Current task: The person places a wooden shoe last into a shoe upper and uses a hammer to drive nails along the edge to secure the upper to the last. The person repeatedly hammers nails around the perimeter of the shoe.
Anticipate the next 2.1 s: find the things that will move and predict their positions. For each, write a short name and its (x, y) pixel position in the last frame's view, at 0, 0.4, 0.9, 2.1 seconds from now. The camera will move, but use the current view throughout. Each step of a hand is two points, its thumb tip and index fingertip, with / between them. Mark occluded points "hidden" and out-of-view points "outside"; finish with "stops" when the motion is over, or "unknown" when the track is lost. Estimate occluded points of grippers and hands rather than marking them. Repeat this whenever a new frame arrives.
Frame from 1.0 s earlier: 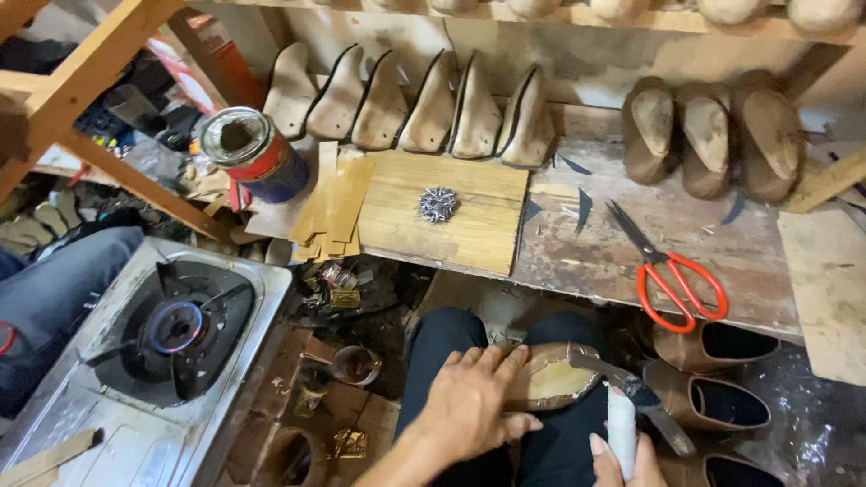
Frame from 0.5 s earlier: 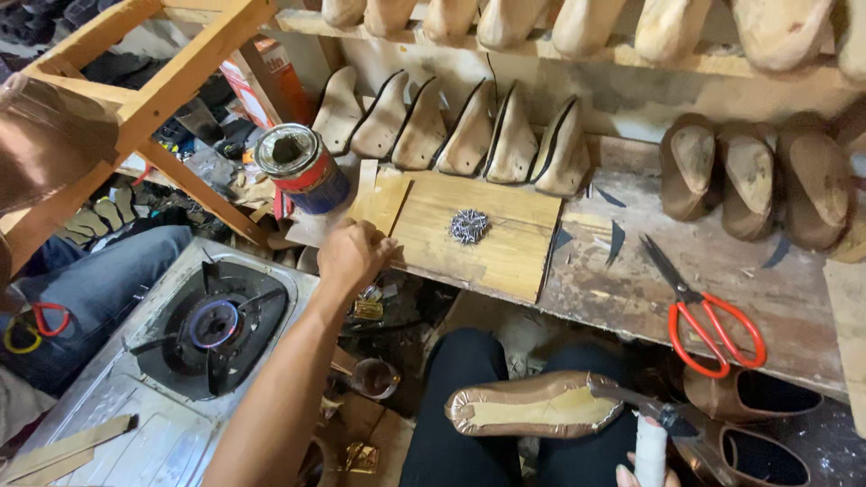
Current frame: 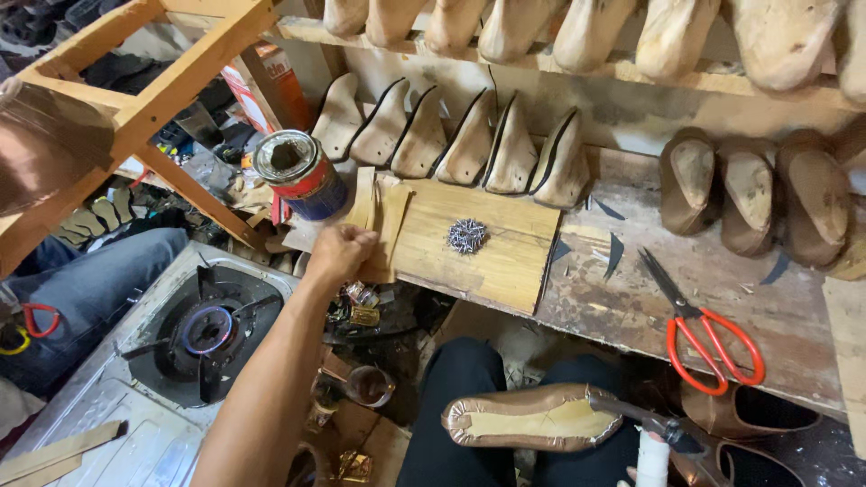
lasting hammer with white handle: (655, 442) (659, 441) (662, 419) (630, 363)
tan cardboard strip: (364, 199) (335, 192) (187, 326) (538, 427)
left hand: (376, 230)/(371, 233) (321, 241)/(324, 229) (173, 355)/(158, 346) (467, 411)/(481, 390)
right hand: (619, 444)/(659, 410) (624, 434)/(657, 405) (622, 434)/(648, 413) (600, 409)/(615, 384)

